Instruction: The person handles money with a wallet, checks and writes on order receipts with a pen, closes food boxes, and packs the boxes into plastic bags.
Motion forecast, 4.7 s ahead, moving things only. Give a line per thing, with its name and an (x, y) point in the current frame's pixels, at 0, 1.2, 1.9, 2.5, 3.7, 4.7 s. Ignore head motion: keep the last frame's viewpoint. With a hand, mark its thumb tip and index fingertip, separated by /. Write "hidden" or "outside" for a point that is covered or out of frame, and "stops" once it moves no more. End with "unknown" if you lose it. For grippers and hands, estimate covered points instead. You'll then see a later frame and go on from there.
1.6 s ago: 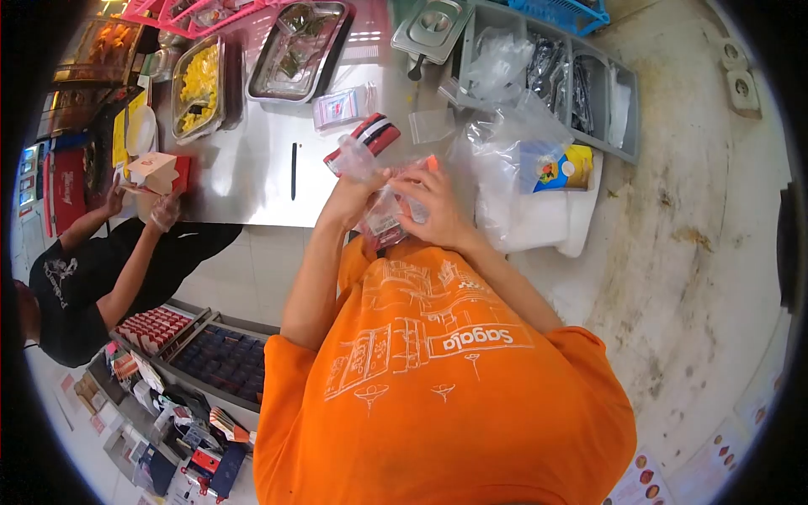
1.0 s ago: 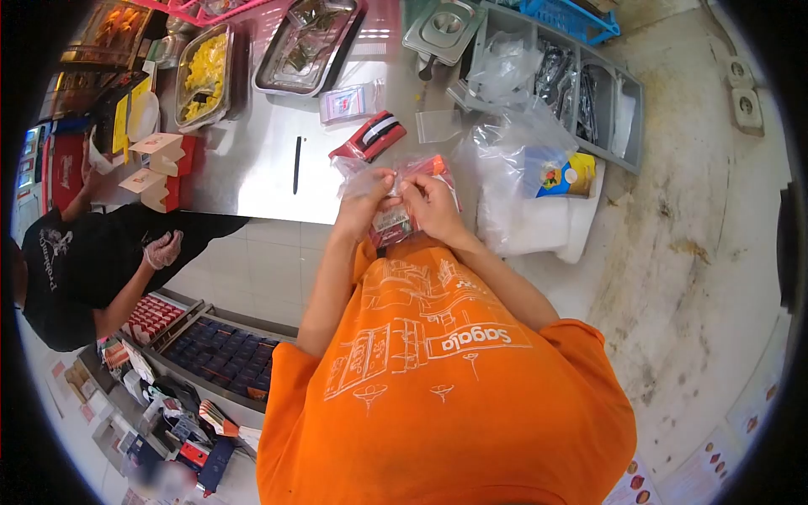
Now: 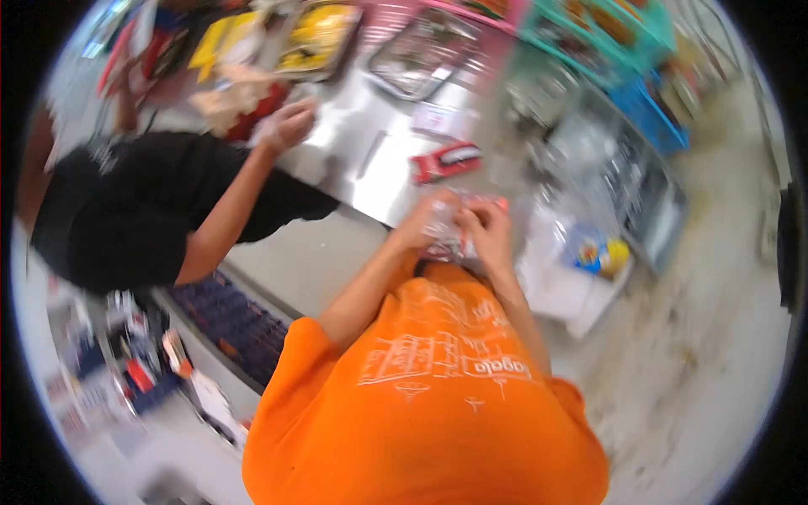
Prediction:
clear plastic bag with red food box: (457, 230) (235, 421) (221, 413) hidden hidden (223, 405)
empty clear plastic bag: (555, 227) (555, 227) (555, 227) (548, 226) (466, 228) (460, 214)
left hand: (461, 220)/(457, 212) (215, 420)/(225, 423) (225, 408)/(215, 417) (337, 294)/(338, 288) (462, 220)/(454, 210) (410, 196)/(400, 207)
right hand: (464, 213)/(465, 211) (284, 422)/(271, 406) (435, 329)/(444, 327) (530, 246)/(557, 239) (460, 219)/(469, 208) (500, 228)/(498, 246)

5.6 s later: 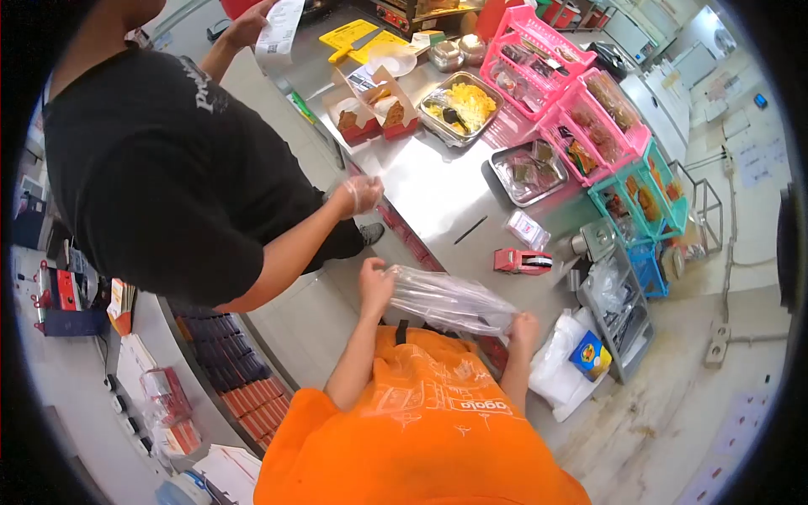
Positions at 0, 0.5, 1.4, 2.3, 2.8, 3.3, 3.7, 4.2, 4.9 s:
empty clear plastic bag: (448, 300) (496, 290) (484, 317) (537, 313) (509, 284) (525, 316) stops
black pen: (471, 230) (471, 230) (471, 230) (471, 230) (471, 230) (471, 230) (471, 230) (480, 236) (486, 250)
long white order receipt: (280, 28) (280, 28) (280, 28) (280, 28) (280, 28) (280, 28) (280, 28) (280, 28) (402, 187)
left hand: (396, 269)/(388, 265) (412, 288)/(414, 287) (442, 335)/(446, 324) (523, 307)/(527, 288) (541, 314)/(544, 304) (517, 317)/(528, 304) (475, 285)/(475, 280) (469, 230)/(471, 225) (399, 185)/(391, 175)
right hand: (511, 316)/(511, 317) (559, 323)/(561, 327) (514, 367)/(503, 370) (547, 321)/(542, 321) (511, 322)/(524, 298) (534, 345)/(547, 322) (494, 262)/(496, 266) (480, 239)/(490, 244) (488, 238)/(495, 246)

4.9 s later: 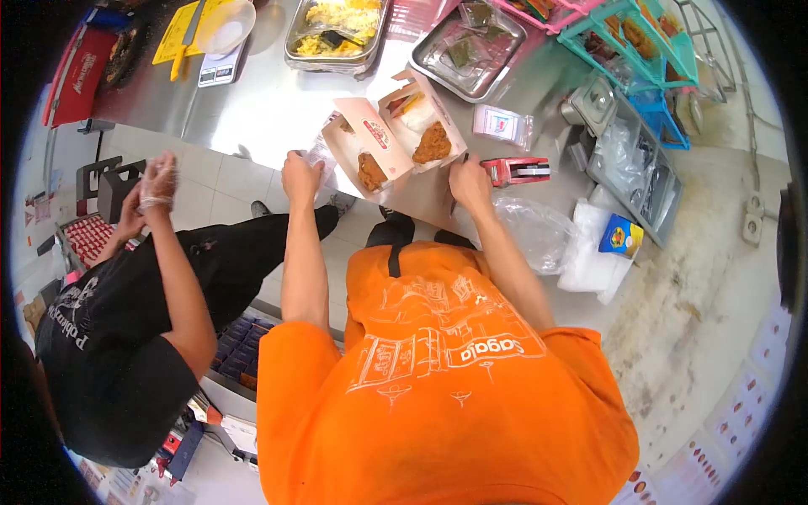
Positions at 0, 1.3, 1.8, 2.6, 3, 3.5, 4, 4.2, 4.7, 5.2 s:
black pen: (461, 177) (480, 213) (463, 200) (466, 209) (467, 215) (471, 221) (459, 214) (470, 215) (481, 215) (467, 226)
long white order receipt: (322, 170) (529, 174) (524, 173) (510, 180) (513, 183) (512, 177) (479, 169) (475, 170) (424, 169) (451, 157)
left hand: (320, 163)/(305, 157) (442, 220)/(452, 173) (440, 215)/(459, 157) (437, 217)/(455, 159) (436, 217)/(456, 158) (436, 219)/(448, 173) (431, 226)/(448, 173) (432, 225)/(449, 174) (430, 225)/(446, 174) (430, 221)/(440, 169)
right hand: (457, 165)/(470, 166) (467, 204)/(471, 205) (453, 194)/(457, 195) (456, 202)/(460, 204) (457, 206)/(460, 207) (459, 213)/(464, 211) (450, 208)/(454, 208) (459, 209)/(463, 209) (467, 206)/(471, 209) (455, 219)/(460, 217)

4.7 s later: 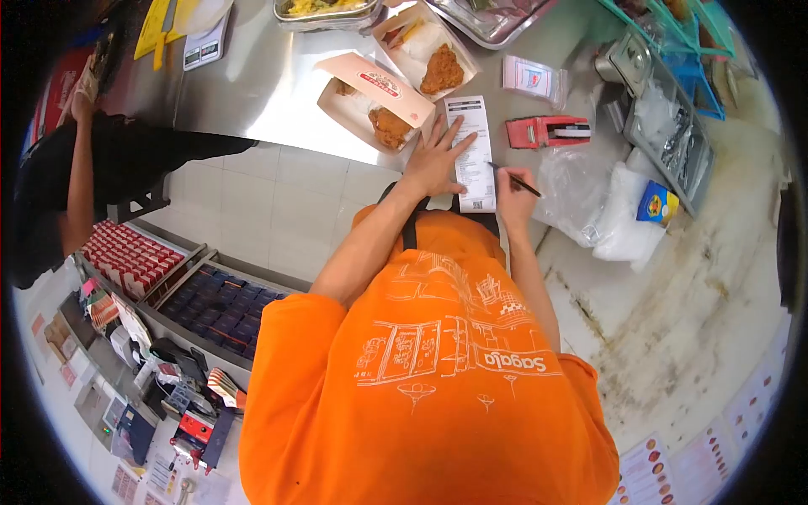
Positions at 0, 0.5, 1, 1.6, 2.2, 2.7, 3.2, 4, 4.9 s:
black pen: (515, 179) (502, 192) (495, 197) (517, 180) (483, 165) (486, 165) (487, 175) (485, 167) (501, 165)
right hand: (500, 170)/(504, 173) (487, 185)/(492, 183) (483, 190)/(488, 188) (507, 172)/(505, 180) (477, 163)/(489, 179) (480, 166)/(487, 174) (481, 177)/(491, 181) (481, 169)/(488, 174) (495, 174)/(500, 168)

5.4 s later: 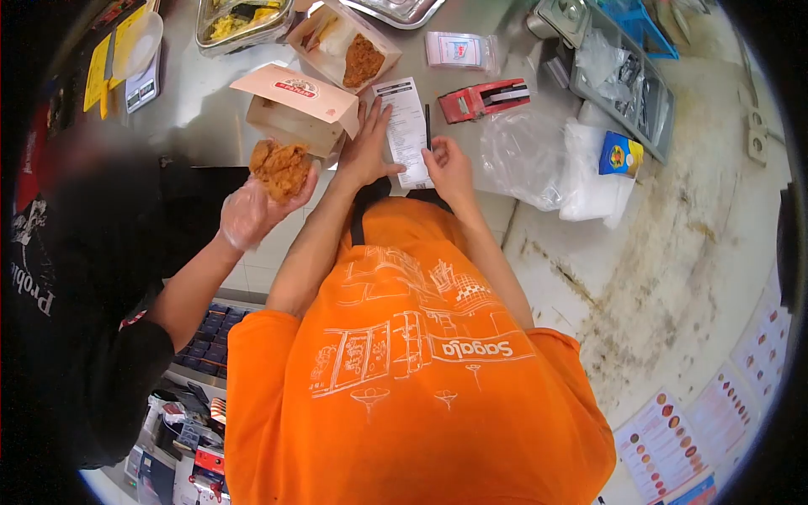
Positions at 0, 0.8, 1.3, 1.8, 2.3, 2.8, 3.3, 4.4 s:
long white order receipt: (405, 132) (405, 133) (406, 135) (406, 133) (407, 130) (407, 129) (411, 164) (425, 148)
right hand: (424, 153)/(434, 145) (423, 148)/(433, 146) (422, 148)/(433, 147) (423, 147)/(433, 147) (425, 141)/(434, 139) (454, 207)/(460, 202) (481, 204)/(486, 200) (440, 154)/(445, 146)

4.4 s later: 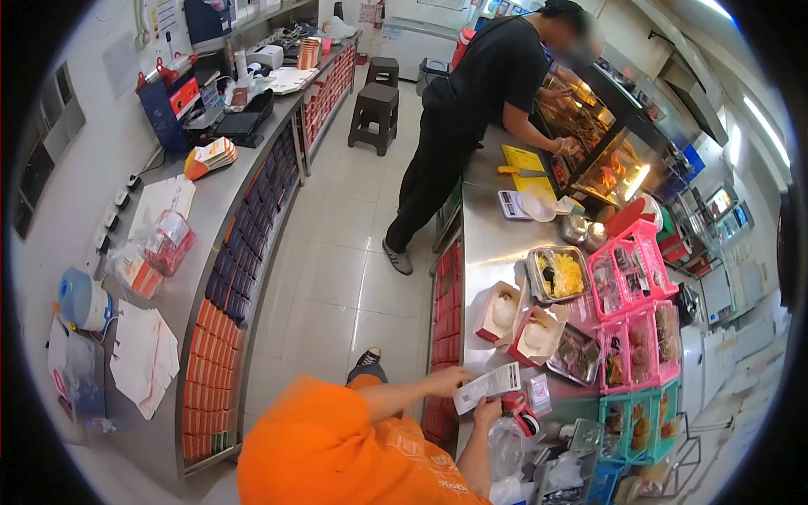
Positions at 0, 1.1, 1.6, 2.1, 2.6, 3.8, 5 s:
long white order receipt: (487, 388) (489, 380) (494, 366) (493, 368) hidden hidden hidden
left hand: (457, 390)/(470, 380) (449, 376)/(474, 373) (453, 389)/(474, 390) (469, 369)/(482, 368) (335, 266)/(327, 269) (296, 84)/(295, 87) (270, 73)/(262, 69)
right hand: (483, 398)/(489, 400) (490, 393)/(492, 399) (489, 413)/(483, 418) (489, 395)/(490, 400) (404, 235)/(406, 236) (281, 63)/(282, 64) (267, 61)/(265, 64)

